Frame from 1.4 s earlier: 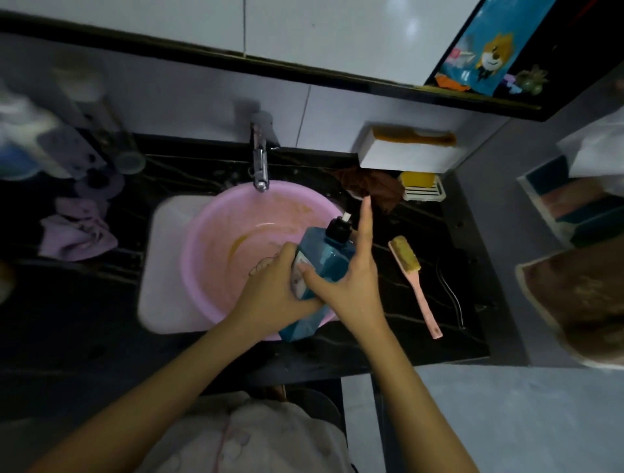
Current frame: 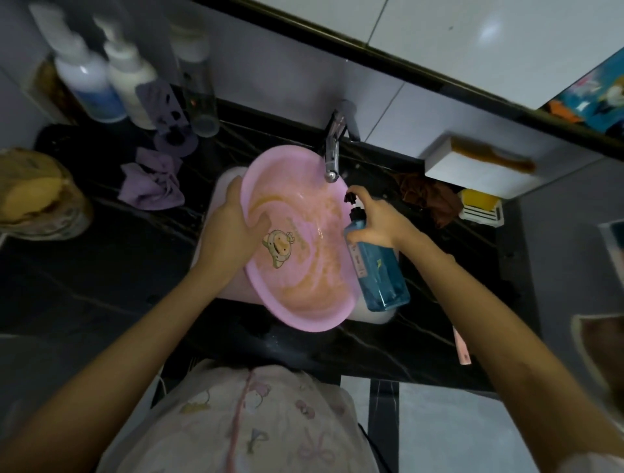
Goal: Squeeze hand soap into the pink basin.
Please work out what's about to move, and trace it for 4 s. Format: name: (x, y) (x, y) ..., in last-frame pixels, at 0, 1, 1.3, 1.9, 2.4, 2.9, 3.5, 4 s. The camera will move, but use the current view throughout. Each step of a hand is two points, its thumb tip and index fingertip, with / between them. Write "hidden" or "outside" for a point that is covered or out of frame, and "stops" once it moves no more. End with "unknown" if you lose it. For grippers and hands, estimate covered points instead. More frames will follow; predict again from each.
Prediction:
pink plastic basin: (298, 239) (296, 235) (293, 233) (291, 239) (290, 239) (319, 233) (319, 212) (319, 214)
blue soap pump bottle: (375, 265) (370, 346) (352, 370) (368, 342) (386, 341) (432, 310) (398, 316) (393, 336)
left hand: (267, 211)/(246, 168) (257, 218)/(235, 172) (253, 221)/(227, 176) (245, 260)/(215, 221) (250, 318)/(289, 291) (267, 189)/(259, 205) (250, 172)/(248, 200) (240, 179)/(241, 207)
right hand: (345, 238)/(347, 194) (343, 308)/(340, 285) (329, 326)/(328, 300) (367, 305)/(377, 261) (396, 306)/(423, 257) (470, 274)/(515, 212) (411, 270)/(441, 211) (401, 290)/(412, 255)

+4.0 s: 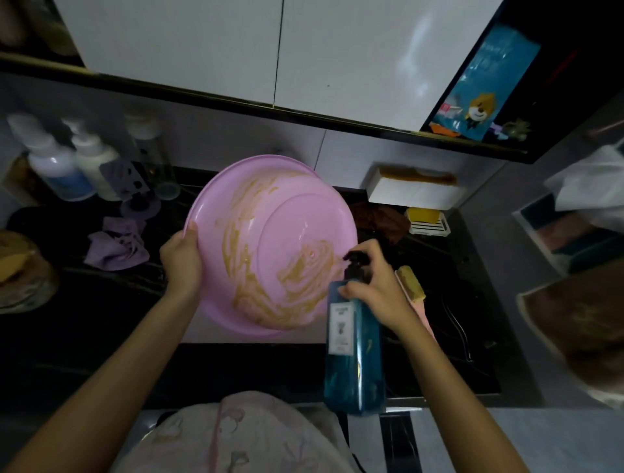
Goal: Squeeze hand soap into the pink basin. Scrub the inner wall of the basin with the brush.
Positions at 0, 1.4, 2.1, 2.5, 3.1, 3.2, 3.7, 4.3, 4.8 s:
pink plastic basin: (271, 245) (306, 267) (280, 270) (271, 280) stops
blue soap pump bottle: (354, 343) (448, 244) stops
pink scrub brush: (417, 304) (417, 304) (417, 304) (417, 304) (400, 292) (388, 281) (343, 248) (335, 264) (289, 285)
left hand: (190, 222)/(192, 244) (298, 273)/(282, 262) (255, 326)/(267, 329) (252, 359)/(256, 325) (273, 225)/(278, 225) (281, 188)/(289, 204) (292, 166)/(301, 171) (256, 189)/(265, 207) (203, 289)/(190, 274)
right hand: (341, 291)/(348, 260) (465, 236)/(503, 239) (349, 291)/(362, 276) (350, 297)/(364, 283) (393, 308)/(414, 289) (378, 296)/(400, 277) (342, 257)/(348, 244) (335, 276)/(341, 263) (294, 289)/(289, 268)

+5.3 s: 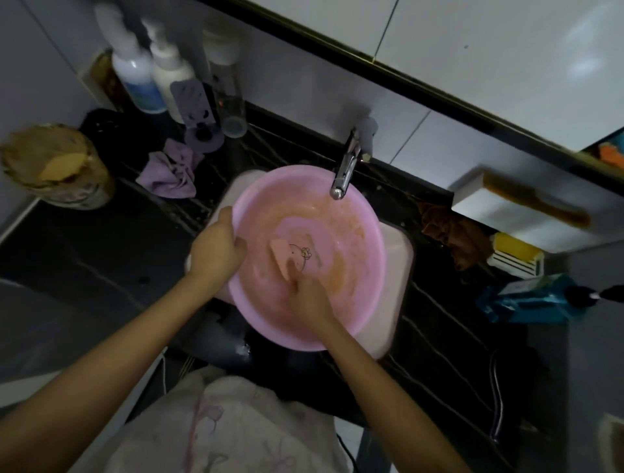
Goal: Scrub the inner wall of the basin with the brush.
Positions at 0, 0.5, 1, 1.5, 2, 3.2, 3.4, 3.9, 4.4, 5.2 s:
pink plastic basin: (306, 257) (307, 255) (306, 257) (306, 254) (298, 247) (292, 251) (291, 250) (292, 251) (292, 249) (290, 240)
pink scrub brush: (290, 270) (308, 241) (306, 270) (294, 279) (352, 263) (306, 251) (301, 284) (298, 269) (315, 312) (342, 276)
left hand: (236, 239)/(229, 214) (238, 238)/(233, 209) (240, 240)/(239, 214) (243, 237)/(241, 212) (238, 224)/(241, 189) (231, 225)/(238, 181) (231, 226)/(237, 180) (233, 224)/(243, 177) (234, 227)/(241, 176) (230, 219)/(237, 167)
right hand: (291, 284)/(292, 255) (308, 258)/(314, 235) (303, 280)/(307, 264) (295, 294)/(294, 269) (362, 273)/(348, 251) (305, 263)/(313, 239) (307, 290)/(305, 278) (308, 287)/(301, 259) (326, 318)/(318, 307) (345, 285)/(341, 272)

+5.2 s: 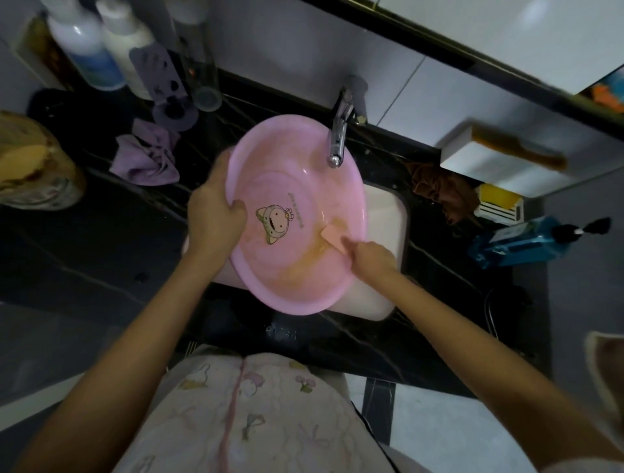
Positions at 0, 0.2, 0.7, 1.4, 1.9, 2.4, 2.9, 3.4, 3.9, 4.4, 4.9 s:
pink plastic basin: (295, 215) (295, 214) (295, 215) (295, 220) (292, 223) (289, 222) (291, 223) (293, 225) (296, 228) (297, 227) (301, 227)
pink scrub brush: (344, 245) (306, 293) (340, 246) (270, 275) (338, 193) (334, 187) (336, 175) (347, 238) (344, 245) (351, 246) (366, 218)
left hand: (230, 200)/(230, 142) (233, 200)/(231, 144) (231, 201)/(227, 143) (234, 204)/(231, 153) (229, 191)/(228, 133) (234, 182)/(240, 137) (236, 176)/(245, 129) (242, 178)/(253, 136) (243, 183)/(253, 137) (235, 186)/(248, 141) (237, 184)/(253, 138)
right hand: (349, 253)/(342, 241) (301, 286)/(301, 290) (344, 247)/(338, 236) (259, 257)/(248, 245) (348, 193)/(335, 172) (329, 197)/(342, 188) (347, 180)/(327, 163) (348, 245)/(340, 231) (351, 250)/(346, 243) (350, 249)/(346, 243) (370, 226)/(359, 205)

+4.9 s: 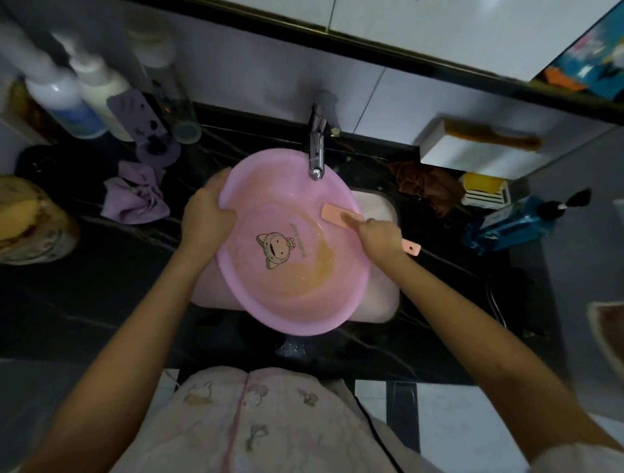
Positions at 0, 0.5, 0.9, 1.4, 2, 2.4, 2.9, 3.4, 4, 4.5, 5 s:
pink plastic basin: (293, 242) (289, 242) (285, 242) (285, 242) (281, 243) (281, 240) (283, 242) (285, 240) (287, 239) (287, 239) (282, 238)
pink scrub brush: (356, 223) (271, 292) (301, 269) (248, 257) (261, 218) (292, 271) (318, 296) (325, 307) (276, 307) (351, 264) (349, 285)
left hand: (225, 209)/(234, 164) (222, 213)/(232, 168) (218, 213)/(225, 167) (217, 214)/(230, 168) (212, 213)/(220, 167) (211, 215)/(219, 163) (215, 219)/(224, 170) (216, 220)/(220, 170) (219, 220)/(227, 170) (219, 218)/(224, 171) (213, 217)/(218, 169)
right hand: (361, 231)/(347, 211) (270, 292)/(265, 282) (302, 280)/(301, 265) (257, 271)/(250, 247) (265, 240)/(267, 216) (297, 282)/(294, 269) (316, 293)/(322, 299) (323, 308)/(315, 305) (271, 301)/(262, 288) (358, 271)/(349, 257) (359, 296)/(347, 273)

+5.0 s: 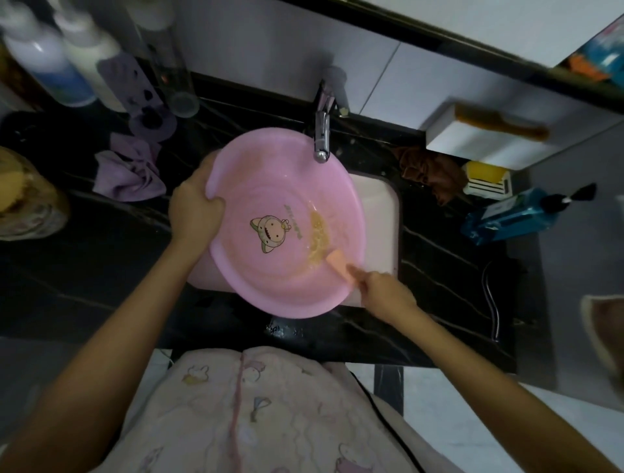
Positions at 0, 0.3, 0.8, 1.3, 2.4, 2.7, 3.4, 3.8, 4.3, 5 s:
pink plastic basin: (285, 222) (285, 222) (285, 222) (288, 223) (289, 223) (288, 224) (288, 225) (300, 227) stops
pink scrub brush: (349, 271) (349, 273) (333, 293) (331, 283) (344, 289) (329, 305) (324, 304) (348, 265) (348, 242) (334, 221)
left hand: (214, 198)/(220, 147) (214, 196)/(220, 145) (214, 200)/(222, 150) (220, 201)/(230, 152) (217, 211)/(227, 162) (214, 211)/(225, 166) (214, 209)/(224, 159) (229, 206)/(240, 158) (228, 202)/(241, 154) (232, 212)/(230, 163)
right hand: (359, 282)/(347, 259) (362, 286)/(354, 261) (347, 301)/(334, 279) (343, 299)/(332, 271) (354, 307)/(348, 283) (341, 318)/(331, 293) (334, 314)/(322, 292) (354, 274)/(352, 265) (348, 246)/(351, 245) (333, 239)/(338, 214)

